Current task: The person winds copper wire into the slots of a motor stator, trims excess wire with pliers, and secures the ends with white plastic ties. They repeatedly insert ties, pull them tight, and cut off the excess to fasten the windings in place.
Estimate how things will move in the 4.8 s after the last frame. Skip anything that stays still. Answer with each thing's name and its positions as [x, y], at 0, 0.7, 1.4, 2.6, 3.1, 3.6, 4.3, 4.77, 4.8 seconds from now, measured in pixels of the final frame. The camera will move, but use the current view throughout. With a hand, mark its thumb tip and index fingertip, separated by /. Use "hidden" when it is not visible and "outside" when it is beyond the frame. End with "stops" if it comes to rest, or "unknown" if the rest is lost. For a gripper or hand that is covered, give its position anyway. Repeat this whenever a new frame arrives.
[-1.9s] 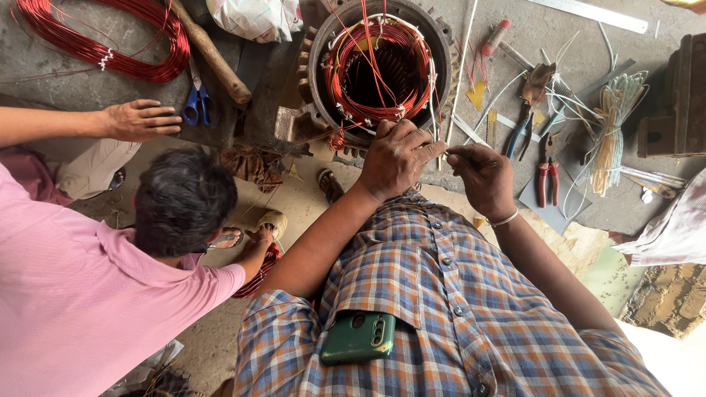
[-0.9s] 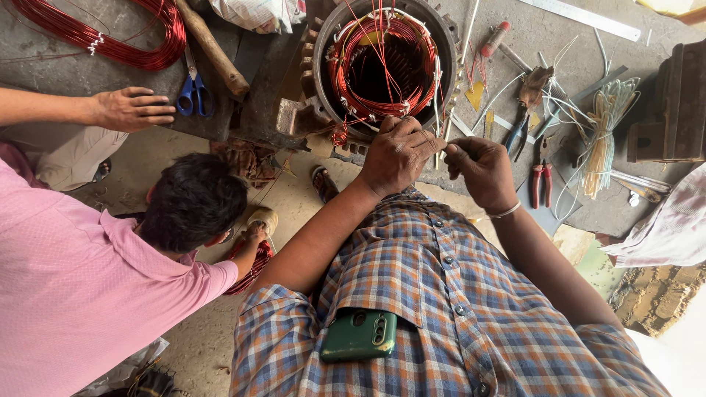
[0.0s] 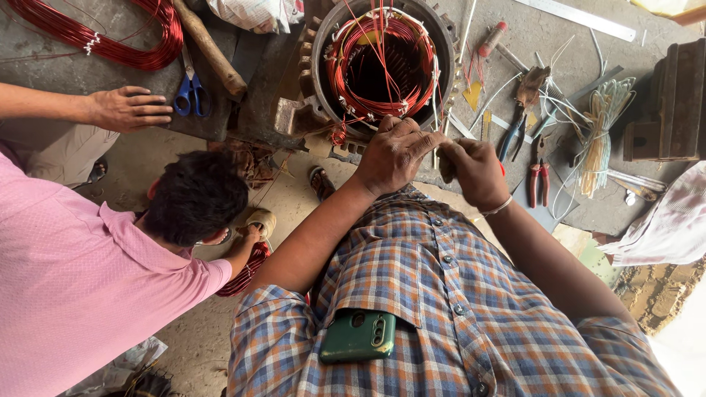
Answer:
short white insulating sleeve: [436, 112] [436, 109] [436, 110] [435, 97] [415, 128] [420, 124] [426, 114] [408, 115] [408, 115]
left hand: [428, 145]/[446, 134] [423, 143]/[444, 128] [424, 143]/[439, 127] [386, 146]/[400, 135] [391, 133]/[399, 129] [413, 130]/[409, 120] [421, 116]/[422, 113] [380, 125]/[381, 111] [378, 123]/[381, 112]
right hand: [445, 143]/[437, 153] [443, 137]/[434, 147] [436, 146]/[435, 154] [461, 147]/[446, 128] [438, 141]/[421, 131] [423, 132]/[420, 119] [428, 120]/[434, 114] [427, 111]/[430, 105] [427, 110]/[429, 104]

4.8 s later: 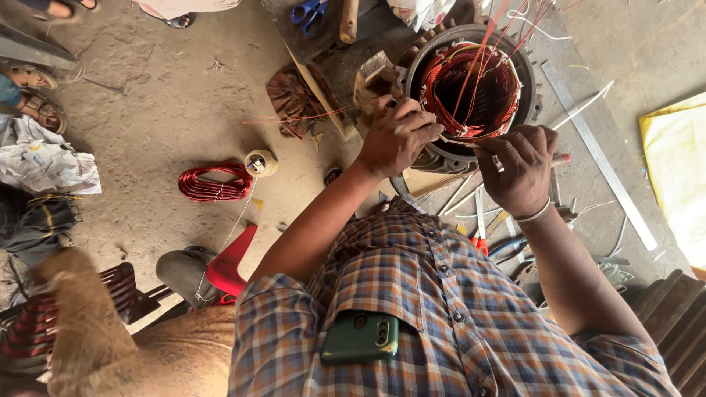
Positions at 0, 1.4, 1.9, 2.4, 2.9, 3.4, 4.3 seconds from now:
left hand: [431, 134]/[441, 127] [463, 144]/[475, 129] [471, 138]/[472, 141] [467, 126]/[466, 117] [467, 148]/[473, 136] [482, 144]/[475, 139] [474, 151]/[478, 135]
right hand: [476, 147]/[483, 143] [485, 147]/[487, 138] [498, 141]/[500, 146] [488, 134]/[488, 133] [494, 150]/[489, 145] stops

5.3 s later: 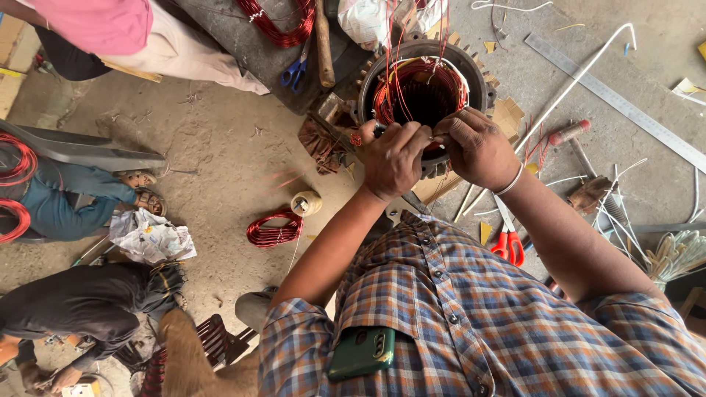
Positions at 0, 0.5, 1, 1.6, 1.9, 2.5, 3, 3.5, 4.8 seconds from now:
short white insulating sleeve: [437, 139] [425, 142] [428, 134] [428, 138] [432, 136] [437, 146] [448, 138] [436, 145] [458, 144]
left hand: [420, 139]/[429, 129] [415, 146]/[418, 141] [422, 141]/[420, 126] [422, 139]/[420, 136] [420, 140]/[418, 151] [421, 149]/[422, 150] [428, 140]/[430, 131] [344, 146]/[343, 136] [416, 156]/[428, 147]
right hand: [444, 138]/[441, 133] [439, 137]/[434, 131] [441, 135]/[433, 126] [444, 139]/[439, 135] [448, 143]/[440, 140] [452, 140]/[446, 135] [469, 139]/[470, 138] [487, 136]/[487, 129] [487, 98]/[493, 99]

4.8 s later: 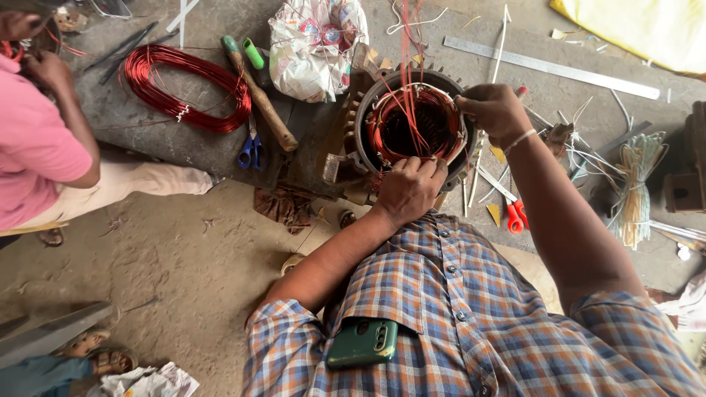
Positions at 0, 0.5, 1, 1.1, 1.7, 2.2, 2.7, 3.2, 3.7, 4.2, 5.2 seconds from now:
short white insulating sleeve: [457, 149] [444, 148] [434, 160] [437, 158] [454, 134] [452, 122] [446, 116] [442, 124] [433, 132] [433, 122] [438, 100]
left hand: [433, 176]/[437, 164] [436, 168]/[426, 163] [411, 175]/[395, 159] [411, 165]/[395, 152] [455, 169]/[449, 153] [462, 138]/[454, 131] [453, 136]/[451, 134] [455, 140]/[436, 132] [442, 146]/[421, 147] [442, 140]/[421, 142] [455, 135]/[425, 114]
right hand: [458, 101]/[458, 100] [439, 100]/[444, 96] [455, 140]/[450, 122] [453, 142]/[448, 129] [456, 143]/[453, 117] [439, 99]/[441, 95] [441, 96]/[439, 92] [437, 109]/[433, 100] [426, 116]/[424, 107] [433, 88]/[431, 72] [442, 109]/[435, 86]

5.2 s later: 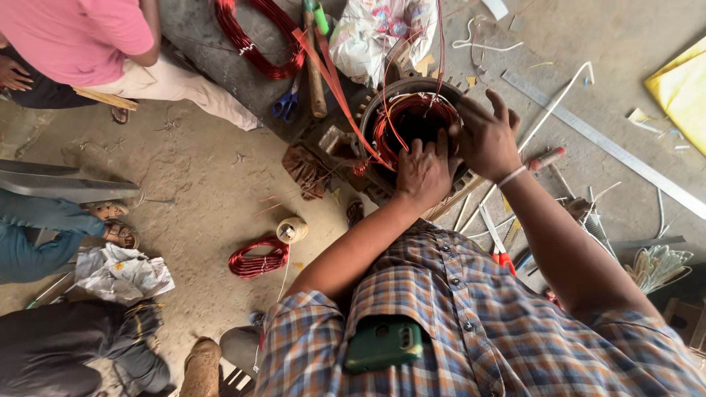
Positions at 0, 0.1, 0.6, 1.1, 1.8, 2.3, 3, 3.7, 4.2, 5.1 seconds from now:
short white insulating sleeve: [455, 119] [458, 128] [446, 143] stops
left hand: [457, 158]/[439, 128] [453, 166]/[432, 144] [359, 138]/[364, 132] [387, 91]/[393, 78] [372, 96]/[370, 71] [369, 91]/[369, 78] [422, 77]/[428, 67] [399, 85]/[400, 76] [420, 111]/[424, 109] [322, 141]/[330, 134]
right hand: [454, 129]/[459, 106] [457, 100]/[454, 89] [457, 94]/[459, 98] [634, 105]/[655, 94] [472, 105]/[471, 101] [497, 70]/[488, 84] [409, 149]/[408, 139] [416, 117]/[425, 103] [488, 114]/[485, 121] [417, 156]/[416, 154]

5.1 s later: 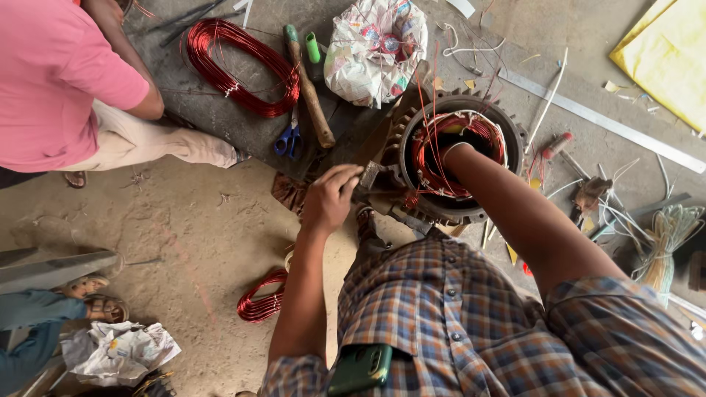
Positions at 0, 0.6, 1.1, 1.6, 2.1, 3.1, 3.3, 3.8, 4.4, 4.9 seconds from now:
short white insulating sleeve: [560, 189] [560, 189] [560, 189] [502, 197] [445, 206] [429, 189] [425, 189] [424, 189] [421, 186] [387, 212]
left hand: [354, 176]/[359, 167] [340, 185]/[342, 175] [333, 190]/[335, 181] [337, 231]/[337, 220] [451, 223]/[452, 202] [452, 118]/[458, 109] [451, 118]/[458, 110] [454, 119]/[461, 112] [454, 118]/[460, 110] [406, 146]/[411, 143]
right hand: [437, 168]/[434, 165] [453, 174]/[438, 163] [563, 199]/[564, 195] [535, 182]/[541, 185] [483, 245]/[489, 235] [461, 207]/[469, 203] [459, 206]/[476, 200] [457, 204]/[472, 201] [455, 202]/[470, 200] [447, 217]/[471, 194]

